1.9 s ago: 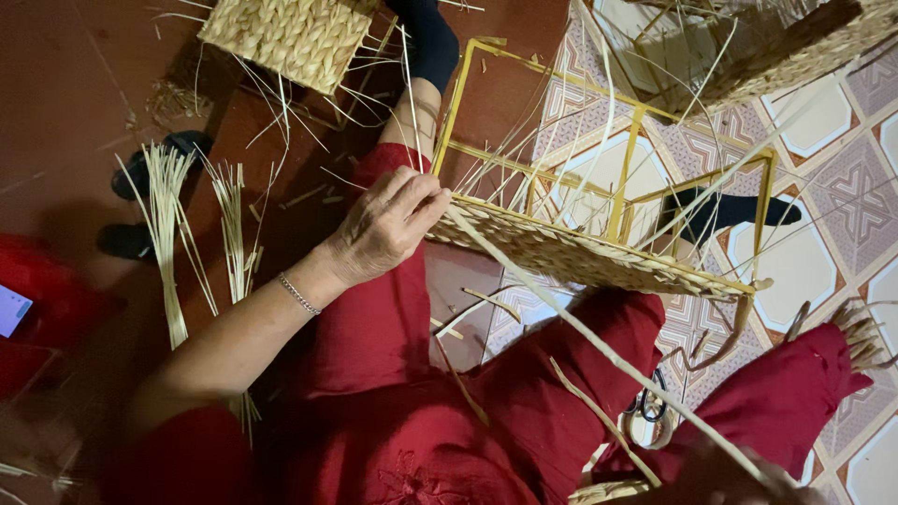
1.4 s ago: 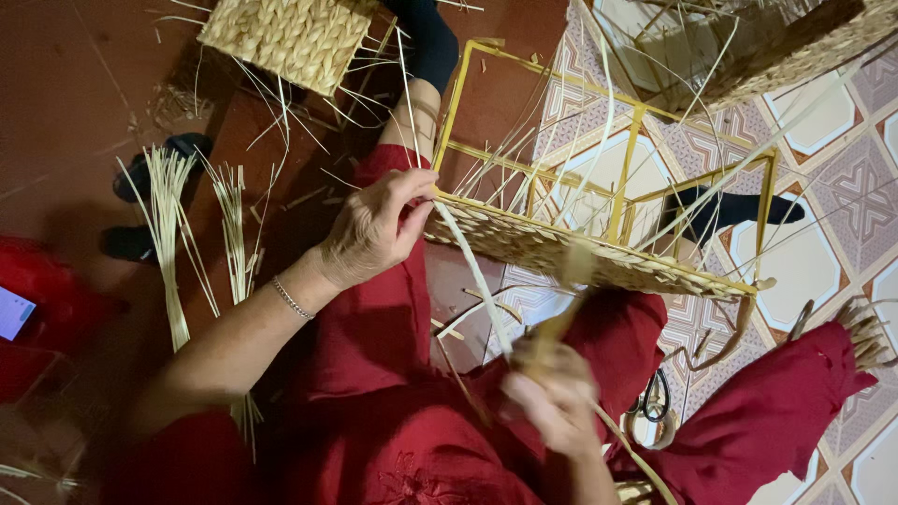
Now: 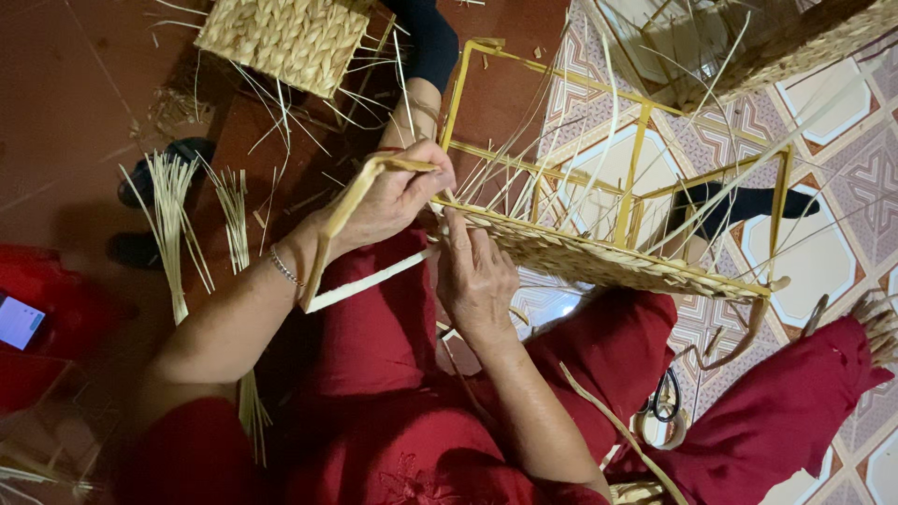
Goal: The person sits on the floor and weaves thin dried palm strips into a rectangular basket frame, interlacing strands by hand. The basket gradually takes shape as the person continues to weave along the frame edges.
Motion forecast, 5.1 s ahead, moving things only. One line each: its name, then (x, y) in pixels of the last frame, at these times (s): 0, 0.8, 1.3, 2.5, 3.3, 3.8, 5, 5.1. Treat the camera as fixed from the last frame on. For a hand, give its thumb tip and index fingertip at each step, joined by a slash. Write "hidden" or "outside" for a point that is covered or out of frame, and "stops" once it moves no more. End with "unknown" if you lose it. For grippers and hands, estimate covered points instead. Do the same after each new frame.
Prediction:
long flat dried palm strip: (320, 260) (336, 281) (325, 267) (351, 300) (309, 267) (373, 277) (463, 244) (466, 208)
left hand: (451, 175)/(446, 178) (456, 186)/(455, 177) (472, 198)/(479, 176) (473, 162)/(479, 180) (450, 198)/(484, 167) (450, 220)/(481, 178) (439, 227)/(444, 203) (440, 218)/(440, 199)
right hand: (445, 246)/(454, 205) (449, 246)/(451, 209) (450, 241)/(452, 212) (459, 232)/(457, 209) (457, 212)/(463, 219) (458, 274)/(470, 281) (462, 272)/(473, 249) (456, 260)/(461, 251)

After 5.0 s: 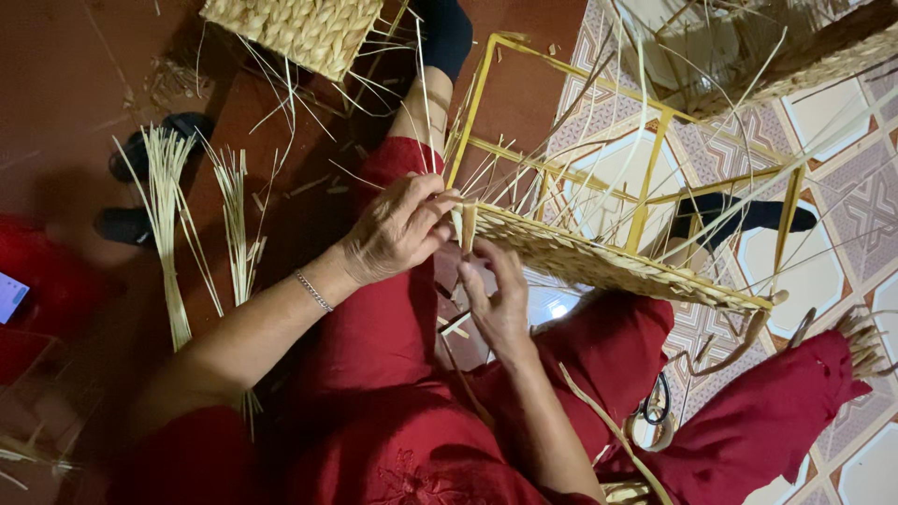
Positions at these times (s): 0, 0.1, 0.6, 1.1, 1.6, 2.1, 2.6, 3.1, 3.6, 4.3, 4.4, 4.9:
yellow rectangular basket frame with one woven side: (617, 203) (618, 202) (619, 202) (616, 204) (607, 198) (617, 192) (636, 203) (658, 208) (658, 208) (655, 207) (652, 205) (648, 204)
long flat dried palm strip: (467, 238) (472, 202) (452, 262) (458, 286) (490, 299) (618, 380) (685, 435) (541, 388) (428, 376) (394, 306) (399, 306) (399, 296)
left hand: (444, 220)/(452, 196) (446, 211)/(448, 192) (444, 201)/(451, 193) (449, 204)/(455, 196) (452, 194)/(460, 185) (486, 228)/(485, 231) (504, 263)/(513, 233) (515, 347)/(548, 350) (503, 268)/(509, 255) (512, 252)/(517, 243) (504, 255)/(508, 246) (495, 257)/(500, 249)
right hand: (464, 266)/(475, 244) (458, 254)/(463, 245) (437, 308)/(441, 306) (455, 345)/(460, 342) (529, 403)/(526, 388) outside outside (525, 448)/(525, 474) (533, 338)/(517, 339) (505, 269)/(518, 285) (504, 272)/(518, 288) (502, 274)/(514, 271)

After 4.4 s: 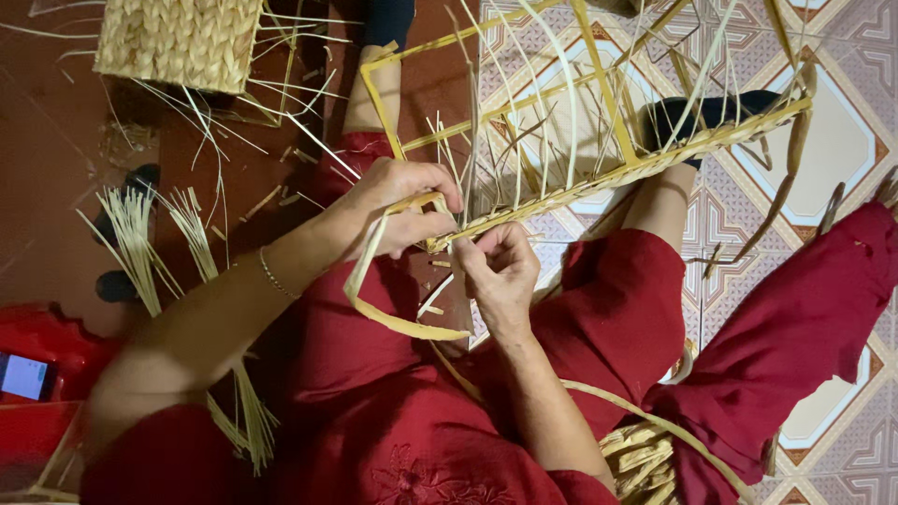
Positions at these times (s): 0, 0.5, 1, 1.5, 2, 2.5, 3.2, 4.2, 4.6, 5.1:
long flat dried palm strip: (358, 303) (357, 292) (458, 227) (527, 276) (583, 299) (568, 298) (559, 293) (521, 339) (422, 392) (293, 209)
left hand: (447, 225)/(450, 213) (443, 228)/(448, 218) (462, 212)/(464, 215) (445, 222)/(453, 215) (436, 233)/(455, 210) (441, 248)/(443, 205) (453, 239)/(444, 231) (469, 285)/(470, 275) (430, 196)/(438, 185) (470, 201)/(463, 180)
right hand: (464, 240)/(483, 252) (459, 243)/(471, 237) (476, 252)/(484, 257) (628, 334)/(641, 335) (711, 354)/(727, 365) (554, 293)/(559, 276) (655, 352)/(652, 338) (533, 385)/(550, 398) (516, 266)/(509, 262) (479, 228)/(490, 233)

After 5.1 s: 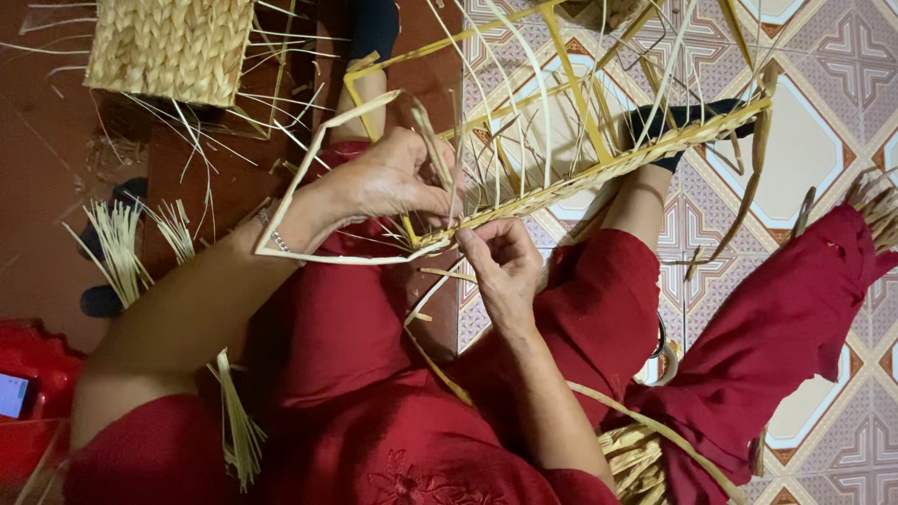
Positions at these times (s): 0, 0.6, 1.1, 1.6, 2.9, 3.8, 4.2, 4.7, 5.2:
long flat dried palm strip: (281, 217) (328, 229) (354, 254) (394, 259) (536, 252) (523, 280) (584, 344) (571, 356) (487, 285)
left hand: (456, 207)/(449, 188) (457, 227)/(454, 202) (455, 222)/(455, 206) (444, 207)/(454, 198) (454, 231)/(448, 223) (456, 235)/(448, 222) (452, 231)/(458, 215) (453, 202)/(461, 180) (464, 235)/(477, 211)
right hand: (466, 235)/(477, 239) (462, 235)/(478, 240) (459, 243)/(474, 234) (531, 276)/(532, 280) (550, 278)/(556, 250) (578, 322)/(581, 313) (704, 480)/(689, 481) (692, 418)/(676, 423) (489, 310)/(514, 350)

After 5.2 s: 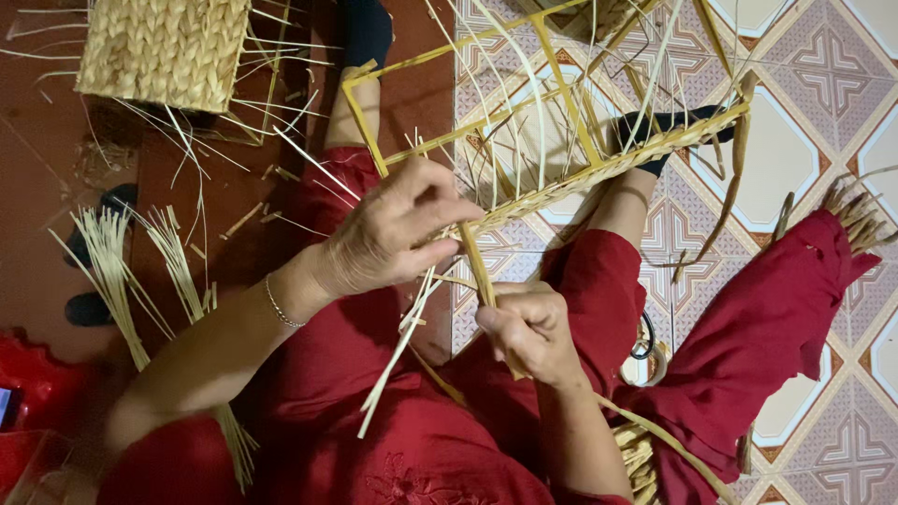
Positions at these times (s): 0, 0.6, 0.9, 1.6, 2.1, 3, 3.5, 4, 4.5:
long flat dried palm strip: (483, 288) (443, 235) (468, 224) (501, 241) (497, 249) (534, 294) (539, 298) (537, 298) (526, 251)
left hand: (460, 238)/(472, 214) (448, 211)/(441, 199) (442, 197)/(445, 183) (447, 233)/(452, 218) (457, 213)/(455, 206) (446, 289)/(459, 215) (454, 252)/(456, 215) (453, 253)/(444, 232) (447, 246)/(424, 239)
right hand: (485, 312)/(509, 351) (455, 271)/(452, 252) (464, 248)/(471, 237) (458, 239)/(473, 238) (465, 252)/(476, 251) (616, 359)/(618, 363) (626, 371)/(631, 371) (632, 342)/(648, 314) (548, 248)/(560, 257)

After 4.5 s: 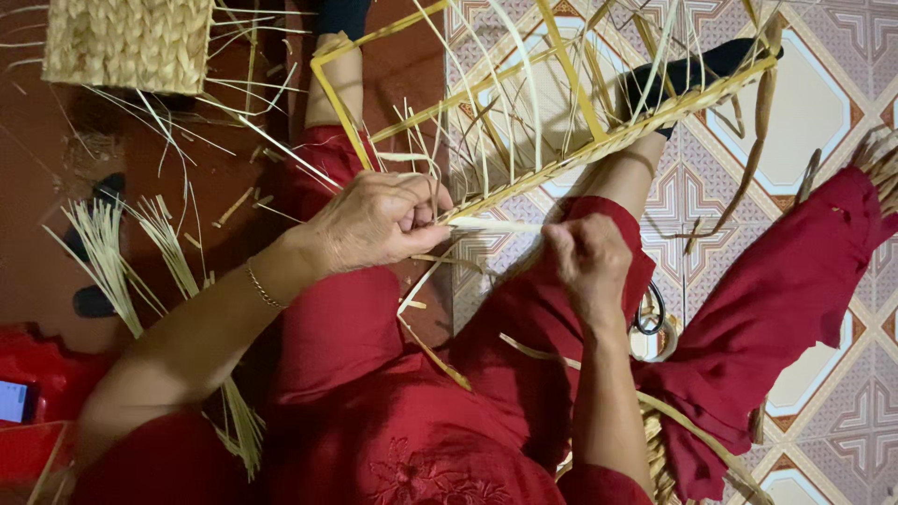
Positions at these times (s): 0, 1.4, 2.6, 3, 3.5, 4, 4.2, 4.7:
long flat dried palm strip: (526, 229) (544, 265) (476, 173) (465, 189) (465, 194) (473, 204) (502, 221) (559, 248)
left hand: (442, 229)/(417, 222) (452, 212)/(429, 140) (439, 176)/(435, 172) (478, 170)/(473, 176) (476, 197)/(478, 192) (466, 156)/(470, 154) (453, 192)/(470, 184) (419, 219)/(468, 198)
right hand: (550, 223)/(563, 233) (546, 337)/(561, 351) (476, 208)/(493, 206) (482, 208)/(494, 212) (479, 205)/(492, 200) (504, 228)/(512, 228) (569, 269)/(567, 270) (637, 306)/(652, 307)

